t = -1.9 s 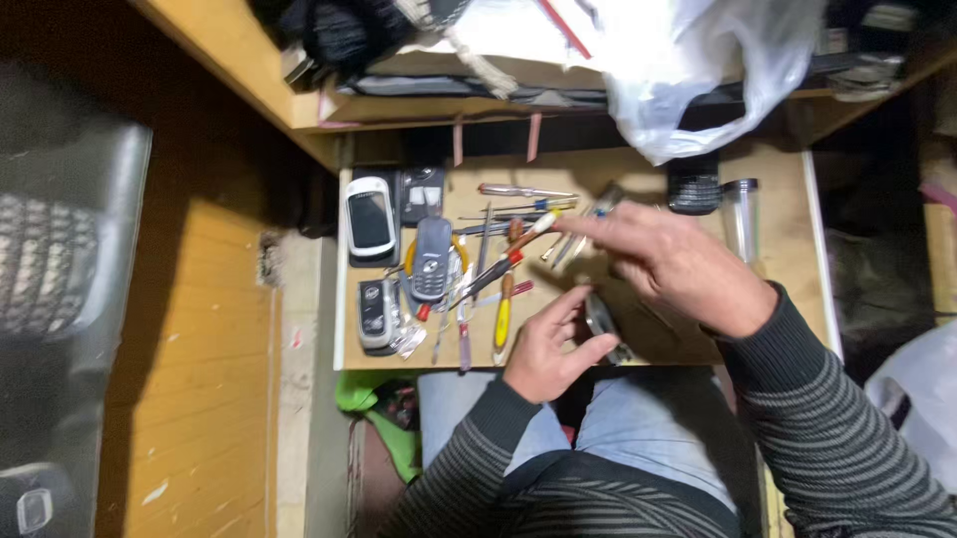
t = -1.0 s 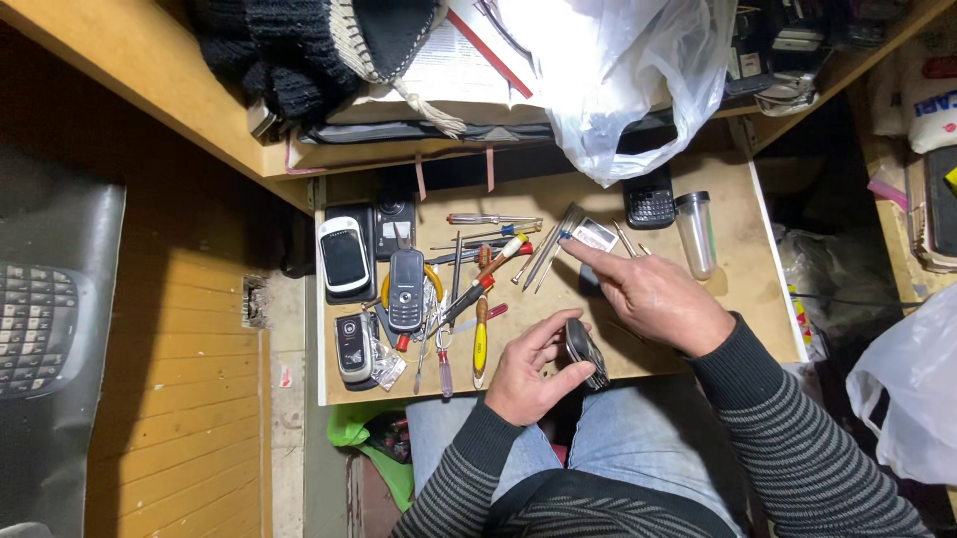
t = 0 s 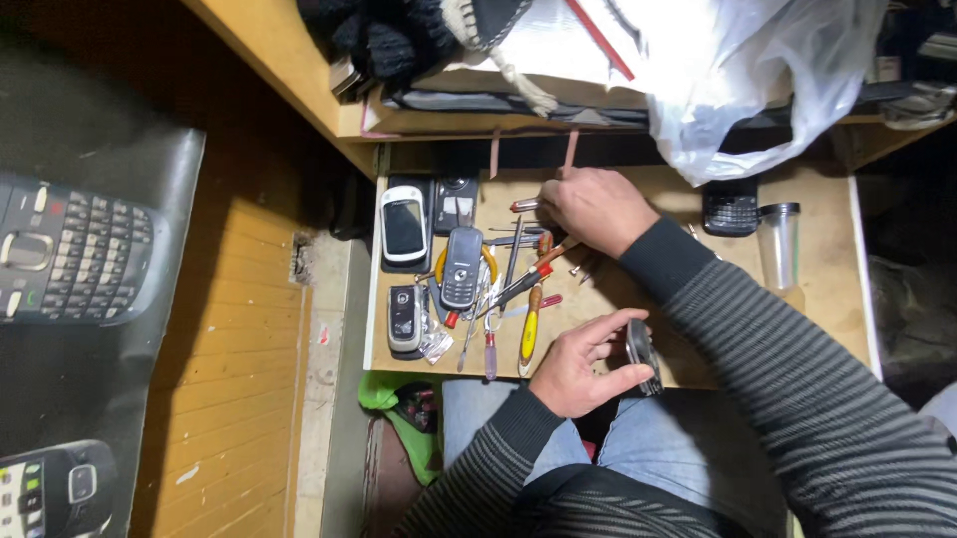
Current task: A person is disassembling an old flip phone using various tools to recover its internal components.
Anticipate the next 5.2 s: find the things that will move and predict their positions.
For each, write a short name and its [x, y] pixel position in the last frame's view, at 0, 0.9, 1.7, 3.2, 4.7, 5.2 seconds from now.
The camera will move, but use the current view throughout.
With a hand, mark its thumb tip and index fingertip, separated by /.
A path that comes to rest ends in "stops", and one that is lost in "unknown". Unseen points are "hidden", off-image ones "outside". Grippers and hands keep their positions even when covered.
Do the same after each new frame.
gray flip phone: [643, 356] [631, 336] [612, 318] [617, 326] [628, 330] [628, 330]
clear screwdriver with red cap: [532, 205] [730, 297] [724, 357] [688, 357] [715, 307] [707, 304]
left hand: [651, 374]/[644, 313] [633, 352]/[623, 298] [612, 318]/[592, 280] [633, 335]/[602, 285] [647, 347]/[614, 291] [646, 347]/[616, 291]
right hand: [548, 211]/[562, 210] [711, 305]/[720, 287] [688, 359]/[721, 351] [661, 356]/[686, 354] [687, 311]/[709, 297] [681, 309]/[700, 295]

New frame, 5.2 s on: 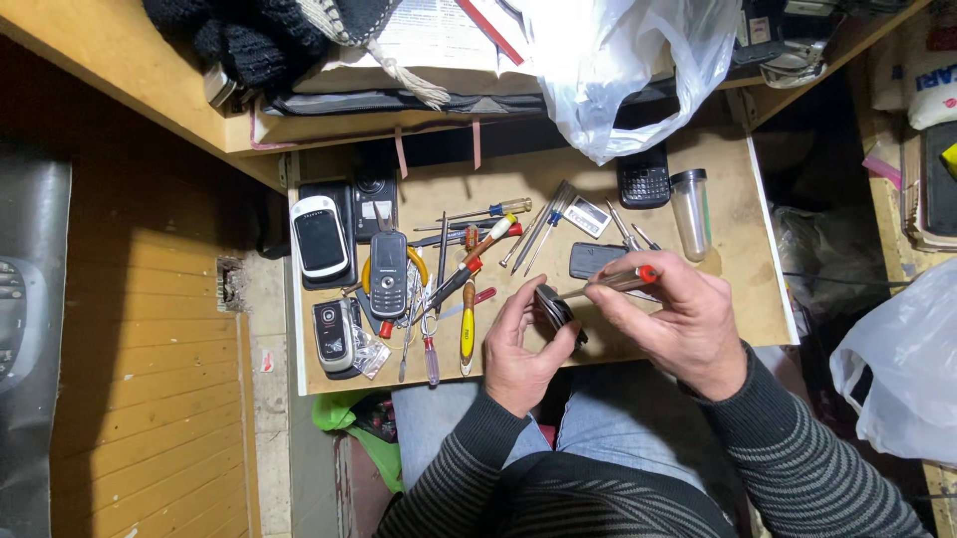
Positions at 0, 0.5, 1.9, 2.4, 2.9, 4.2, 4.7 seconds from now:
clear screwdriver with red cap: [613, 281] [599, 280] [610, 257] [615, 261] [633, 244] [646, 250] [655, 254]
left hand: [577, 327]/[541, 277] [577, 328]/[542, 278] [584, 329]/[557, 275] [582, 332]/[559, 275] [556, 318]/[563, 272] [569, 327]/[550, 273] [568, 322]/[549, 280]
right hand: [595, 289]/[609, 272] [583, 284]/[593, 272] [596, 273]/[608, 264] [603, 279]/[592, 262] [614, 254]/[615, 235] [626, 247]/[633, 243] [630, 251]/[641, 249]

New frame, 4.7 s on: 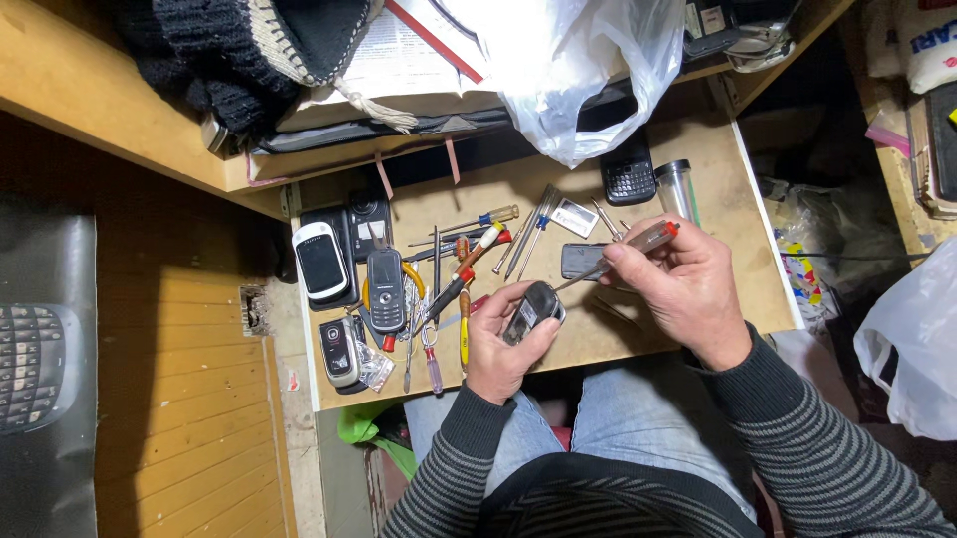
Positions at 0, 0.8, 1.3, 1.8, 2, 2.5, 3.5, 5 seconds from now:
gray flip phone: [534, 314] [539, 315] [538, 318] [535, 312] [533, 310] [531, 305] [523, 302] [516, 302]
clear screwdriver with red cap: [628, 250] [635, 250] [635, 252] [626, 258] [623, 249] [624, 256] [626, 296] [620, 275]
left hand: [557, 323]/[537, 283] [557, 321]/[534, 275] [560, 321]/[528, 275] [560, 319]/[530, 274] [559, 318]/[530, 274] [559, 315]/[528, 271] [545, 302]/[524, 267] [538, 304]/[512, 265]
right hand: [603, 249]/[614, 246] [618, 243]/[628, 246] [611, 248]/[624, 245] [607, 260]/[612, 251] [598, 258]/[605, 248] [593, 258]/[606, 258] [602, 287]/[608, 289] [605, 269]/[608, 272]

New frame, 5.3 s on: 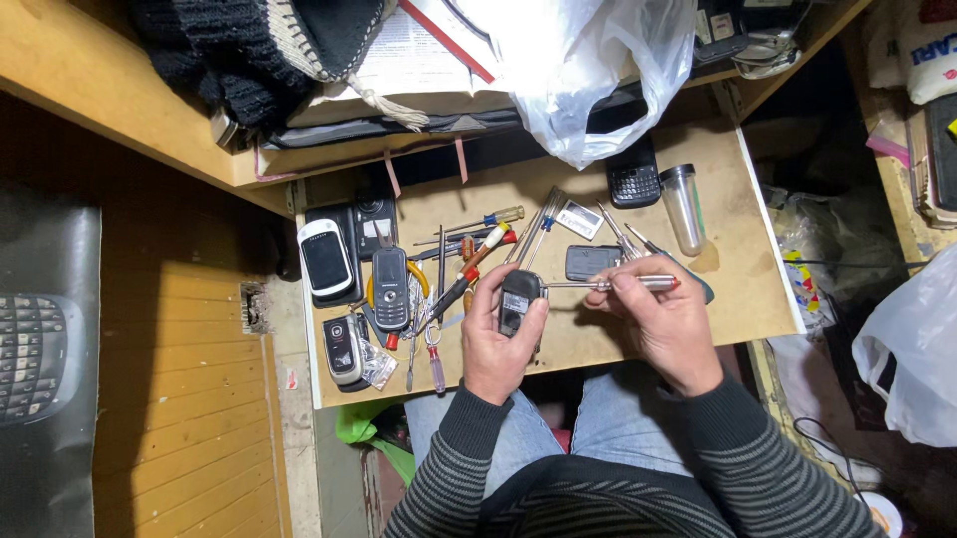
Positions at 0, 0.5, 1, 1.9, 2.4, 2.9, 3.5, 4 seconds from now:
gray flip phone: [520, 303] [525, 304] [532, 300] [524, 297] [523, 292] [535, 293] [543, 303] [539, 319]
clear screwdriver with red cap: [621, 282] [616, 283] [625, 268] [612, 296] [599, 279] [736, 235] [730, 247] [730, 247]
dark phone back housing: hidden hidden [523, 294] [500, 293] [496, 303] [505, 305] [510, 302] [504, 289]
phone circuit board: hidden hidden hidden [524, 300] [523, 294] [535, 295] [543, 306] [539, 319]
left hand: [540, 303]/[514, 266] [545, 303]/[518, 264] [547, 301]/[523, 260] [508, 279]/[502, 259] [493, 279]/[495, 261] [506, 274]/[510, 250] [506, 279]/[528, 257] [469, 277]/[525, 267]
right hand: [617, 276]/[619, 277] [592, 287]/[591, 279] [602, 261]/[603, 267] [595, 292]/[590, 282] [600, 296]/[588, 283] [734, 254]/[739, 239] [578, 269]/[565, 249] [522, 267]/[512, 254]

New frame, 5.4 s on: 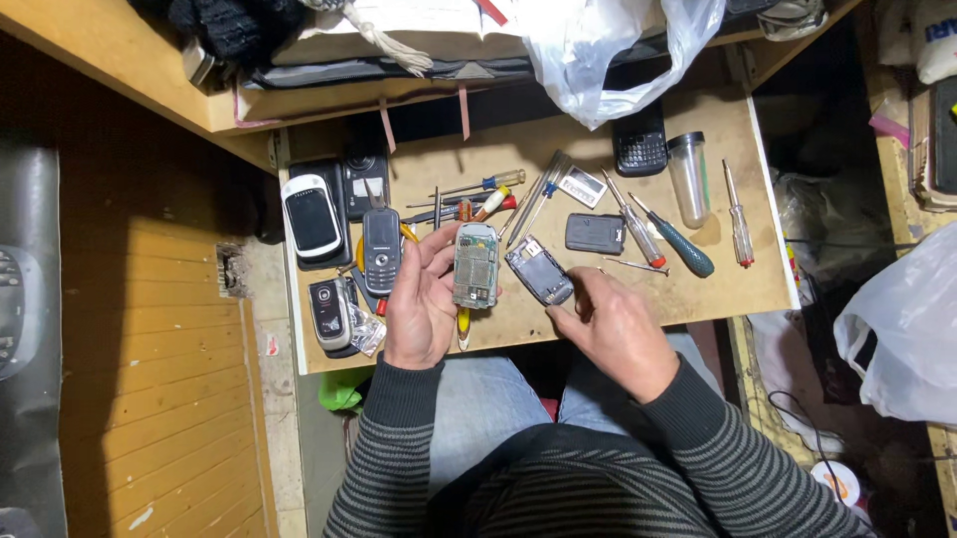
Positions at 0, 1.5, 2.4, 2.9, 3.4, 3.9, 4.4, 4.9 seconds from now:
gray flip phone: [476, 266] [534, 270] [546, 265] [540, 267] [538, 270] [533, 269] [501, 268] [477, 264]
phone circuit board: [476, 269] [540, 268] [558, 265] [551, 260] [557, 240] [557, 227] [586, 219] [604, 267]
left hand: [408, 245]/[460, 228] [490, 261]/[508, 227] [539, 292]/[525, 219] [533, 291]/[519, 221] [524, 291]/[512, 220] [517, 292]/[506, 223] [487, 292]/[477, 223] [460, 289]/[448, 223]
right hand: [553, 314]/[568, 279] [567, 253]/[557, 251] [570, 289]/[575, 233] [569, 283]/[563, 242] [579, 243]/[565, 245] [577, 219]/[570, 250] [605, 220]/[584, 237] [625, 271]/[608, 271]

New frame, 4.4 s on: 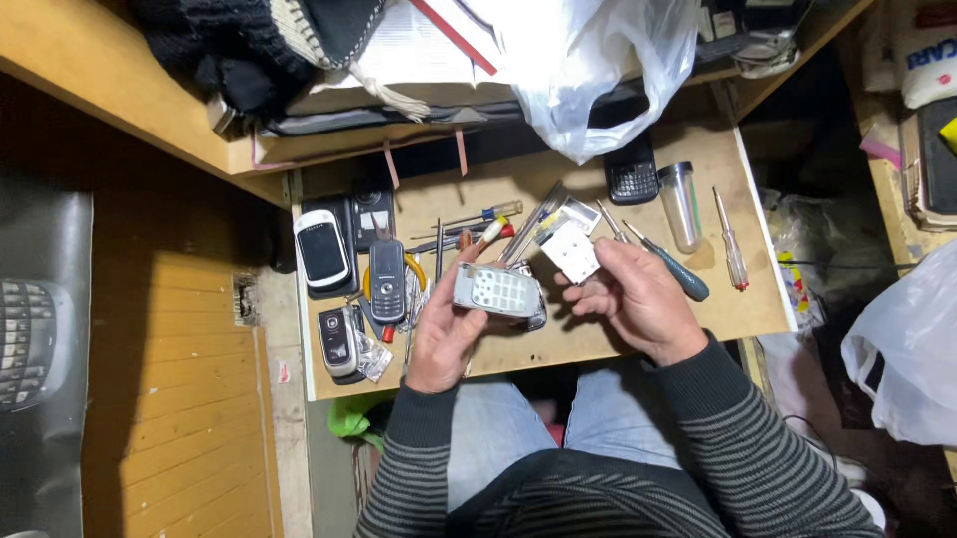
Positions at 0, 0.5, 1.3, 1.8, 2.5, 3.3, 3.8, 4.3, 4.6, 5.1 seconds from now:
gray flip phone: [496, 291] [474, 288] [483, 292] [482, 292] [493, 297] [499, 299] [526, 311] [530, 308] stops
phone circuit board: [568, 245] [590, 290] [571, 297] [570, 295] [562, 287] stops
metal tweezers: hidden hidden hidden hidden [607, 314] [647, 286] stops
left hand: [483, 315]/[474, 250] [457, 312]/[447, 250] [462, 313]/[454, 249] [464, 315]/[456, 250] [476, 318]/[468, 252] [482, 319]/[475, 253] [494, 310]/[513, 264] [508, 311]/[514, 260] [509, 310]/[514, 258] [508, 308]/[529, 269]
right hand: [595, 245]/[576, 261] [618, 292]/[601, 293] [572, 328]/[580, 311] [580, 330]/[582, 309] [615, 330]/[627, 319] [652, 304]/[659, 297] [557, 319]/[555, 299] [533, 347]/[549, 289] [530, 344]/[552, 299] [524, 348]/[561, 310]

